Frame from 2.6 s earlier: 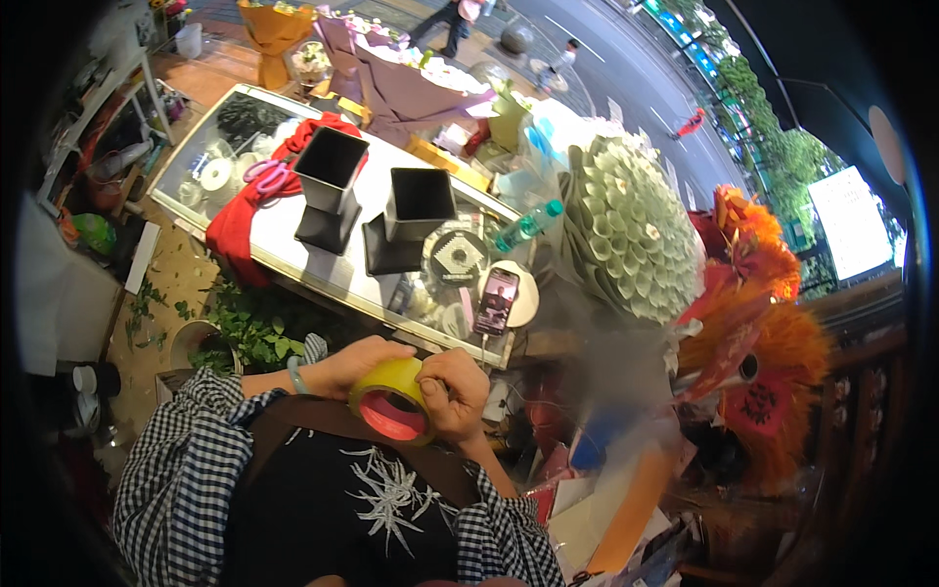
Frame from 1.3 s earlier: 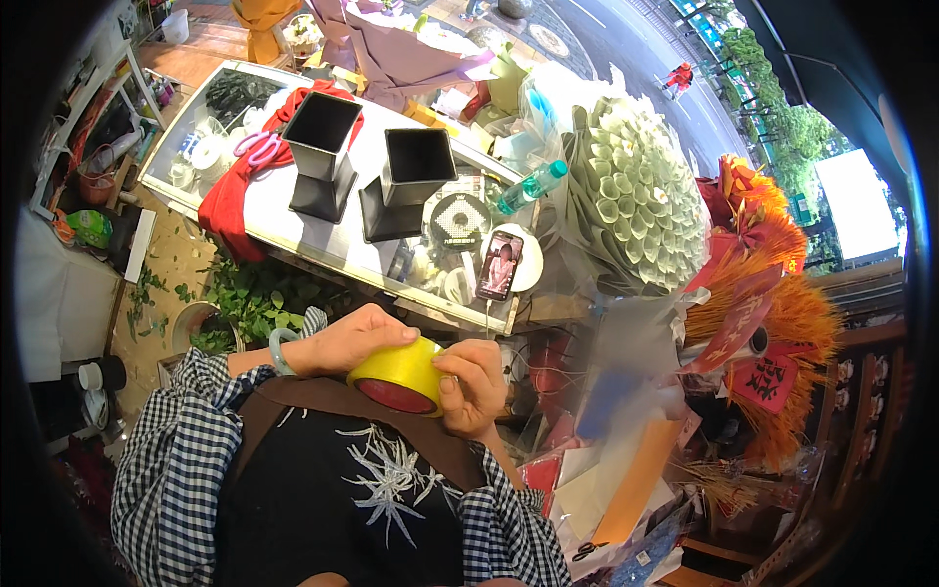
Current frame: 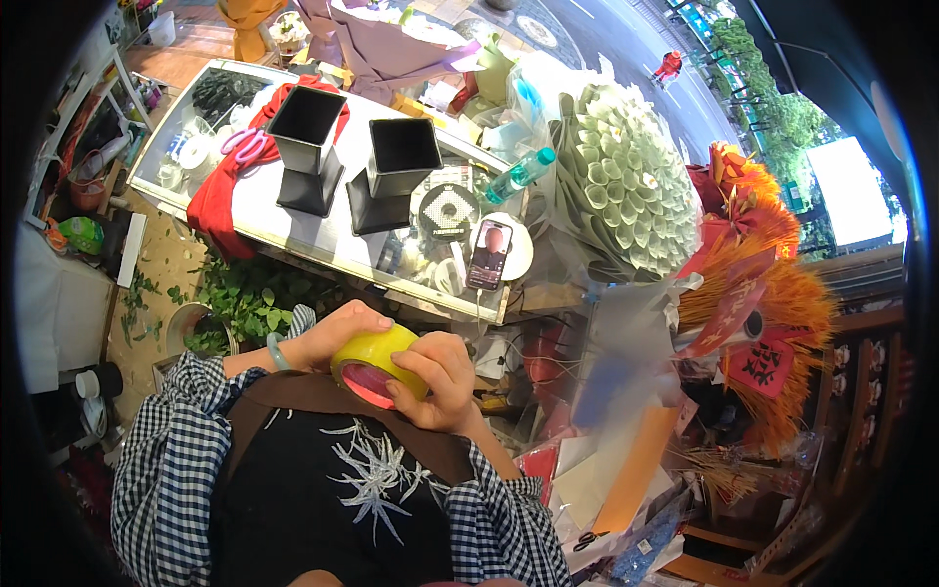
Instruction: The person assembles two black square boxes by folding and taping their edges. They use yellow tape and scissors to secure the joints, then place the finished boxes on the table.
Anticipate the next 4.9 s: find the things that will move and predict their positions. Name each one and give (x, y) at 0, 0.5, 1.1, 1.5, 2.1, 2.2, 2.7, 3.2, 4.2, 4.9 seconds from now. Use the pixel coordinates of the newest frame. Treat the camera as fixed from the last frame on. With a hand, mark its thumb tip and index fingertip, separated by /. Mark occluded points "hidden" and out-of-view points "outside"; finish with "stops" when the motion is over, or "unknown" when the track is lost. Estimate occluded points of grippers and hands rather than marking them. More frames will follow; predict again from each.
left hand: (387, 318)/(391, 346) (390, 320)/(389, 328) (394, 318)/(395, 332) (392, 312)/(395, 333) (392, 303)/(399, 327) (392, 301)/(399, 325) (392, 306)/(396, 330) (386, 303)/(392, 325) (384, 309)/(390, 327) (386, 308)/(390, 333)
right hand: (392, 377)/(403, 358) (391, 370)/(388, 351) (391, 355)/(390, 330) (402, 354)/(399, 328) (385, 343)/(386, 312) (386, 341)/(388, 310) (399, 335)/(401, 311) (384, 341)/(389, 312) (390, 351)/(397, 322) (407, 344)/(407, 322)

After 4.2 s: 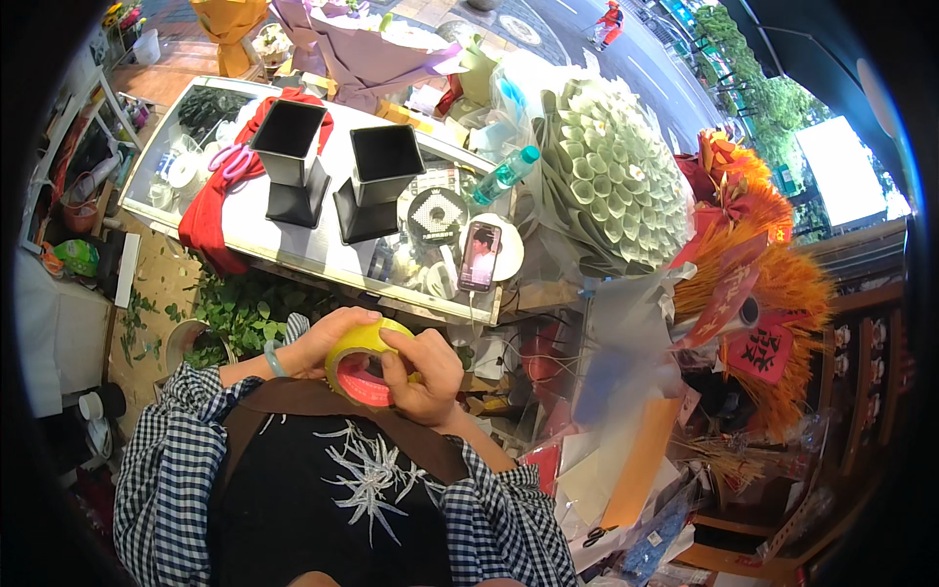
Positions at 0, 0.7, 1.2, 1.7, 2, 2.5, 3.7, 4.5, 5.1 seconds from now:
right hand: (381, 358)/(385, 329) (397, 351)/(395, 328) (396, 351)/(392, 319) (403, 352)/(399, 331) (398, 349)/(395, 323) (399, 337)/(398, 317) (384, 340)/(382, 312) stops

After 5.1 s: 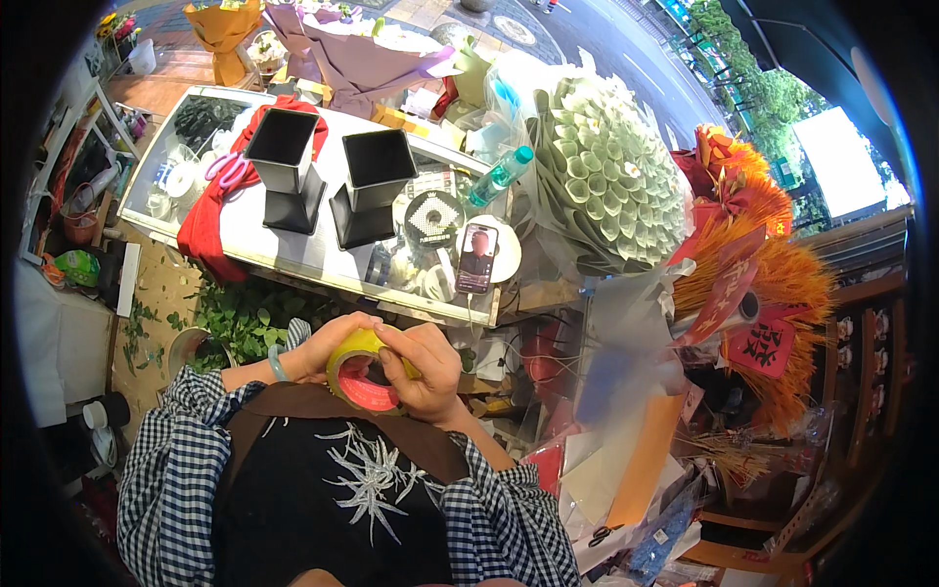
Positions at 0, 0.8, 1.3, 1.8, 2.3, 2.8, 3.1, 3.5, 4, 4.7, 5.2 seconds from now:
yellow tape roll: (371, 371) (373, 369) (374, 369) (377, 369) (384, 372) (386, 375) (386, 375) (390, 377) (386, 373) (387, 379) (390, 383)
left hand: (372, 316)/(377, 336) (374, 314)/(378, 339) (376, 316)/(378, 341) (382, 316)/(382, 343) (397, 319)/(396, 348) (403, 320)/(398, 352) (403, 319)/(398, 350) (408, 324)/(408, 353) (403, 321)/(402, 351) (406, 325)/(407, 355) (408, 332)/(409, 361)
right hand: (383, 349)/(380, 325) (389, 341)/(389, 319) (394, 348)/(392, 326) (410, 376)/(403, 348) (437, 385)/(425, 353) (439, 385)/(435, 370) (438, 382)/(434, 368) (446, 389)/(438, 372) (440, 384)/(422, 352) (440, 388)/(430, 367) (451, 397)/(444, 387)

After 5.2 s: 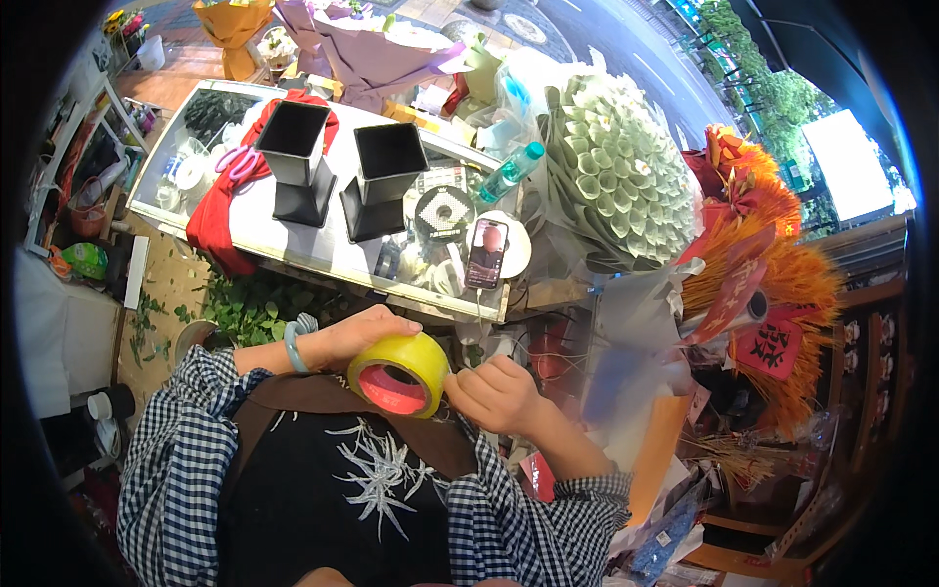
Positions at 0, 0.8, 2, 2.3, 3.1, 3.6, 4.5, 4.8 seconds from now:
yellow tape roll: (398, 376) (391, 372) (388, 357) (394, 349) (365, 307) (358, 326) (412, 365) (414, 361)
black square flared box: (381, 181) (381, 181) (381, 181) (381, 181) (381, 181) (381, 181) (379, 180) (378, 217)
left hand: (417, 325)/(417, 354) (412, 319)/(409, 349) (396, 305)/(399, 329) (395, 296)/(403, 319) (376, 322)/(381, 310) (360, 340)/(370, 331) (378, 207)/(362, 165) (376, 230)/(367, 199)
right hand: (459, 391)/(453, 380) (437, 390)/(416, 363) (474, 392)/(471, 383) (476, 390)/(474, 378) (392, 326)/(393, 304) (371, 339)/(372, 315) (412, 368)/(409, 362) (414, 364)/(411, 358)

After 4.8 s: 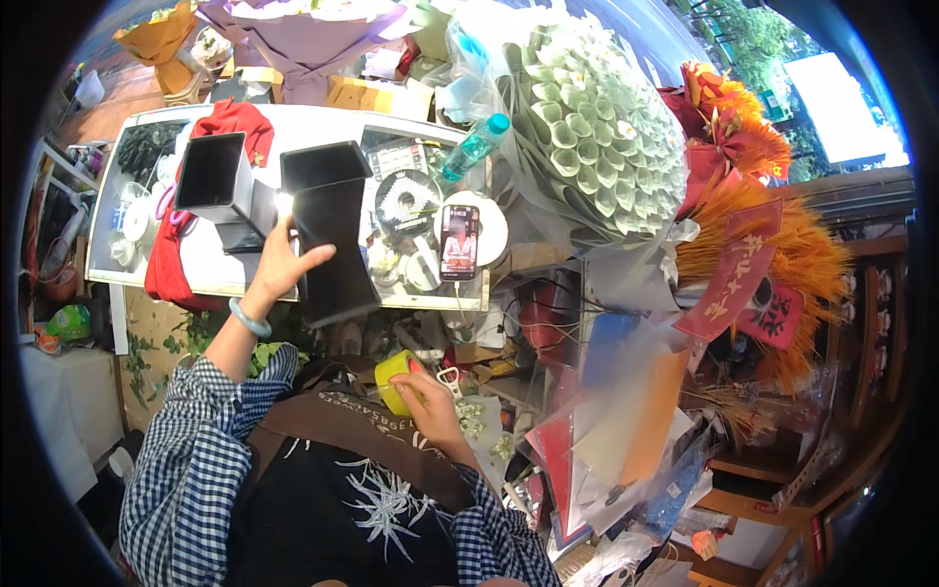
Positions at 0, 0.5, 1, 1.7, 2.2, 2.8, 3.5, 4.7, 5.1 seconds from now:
yellow tape roll: (399, 382) (392, 367) (381, 343) (361, 323) (372, 301) (373, 298) (373, 288) (372, 298) (385, 303)
black square flared box: (330, 235) (331, 288) (323, 290) (323, 290) (327, 298) (336, 299) (341, 294) (337, 295) (332, 289)
left hand: (330, 251)/(315, 214) (328, 280)/(307, 255) (329, 315)/(305, 261) (320, 297)/(325, 304) (293, 282)/(300, 290) (312, 284)/(315, 291) (317, 285)/(309, 279) (338, 296)/(328, 271) (333, 286)/(334, 262)
right hand: (400, 385)/(396, 378) (391, 371)/(387, 362) (375, 330)/(373, 325) (349, 326)/(353, 279) (354, 297)/(372, 284) (352, 296)/(374, 279) (335, 299)/(380, 286) (351, 284)/(369, 285) (375, 303)/(385, 282)

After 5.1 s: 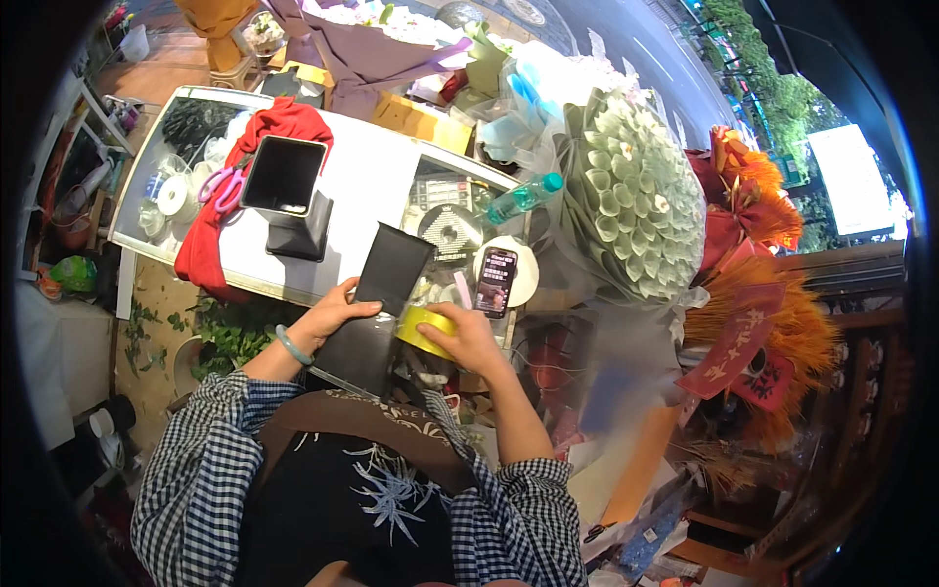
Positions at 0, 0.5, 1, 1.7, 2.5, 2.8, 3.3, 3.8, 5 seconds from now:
yellow tape roll: (427, 330) (434, 330) (426, 343) (469, 356) (436, 345) (422, 352) (437, 354) (432, 330) (403, 352)
black square flared box: (374, 308) (382, 315) (395, 319) (375, 327) (393, 318) (383, 320) (382, 333) (383, 323) (377, 320)
left hand: (378, 306)/(378, 283) (369, 304)/(386, 295) (375, 304)/(374, 268) (375, 337)/(378, 284) (368, 310)/(378, 284) (388, 336)/(390, 289) (383, 333)/(395, 308) (380, 322)/(397, 298) (375, 322)/(389, 287)
right hand: (419, 330)/(428, 310) (420, 322)/(432, 309) (405, 324)/(432, 333) (444, 358)/(463, 331) (414, 324)/(429, 315) (405, 339)/(422, 320) (430, 348)/(442, 332) (415, 328)/(435, 318) (394, 342)/(412, 338)

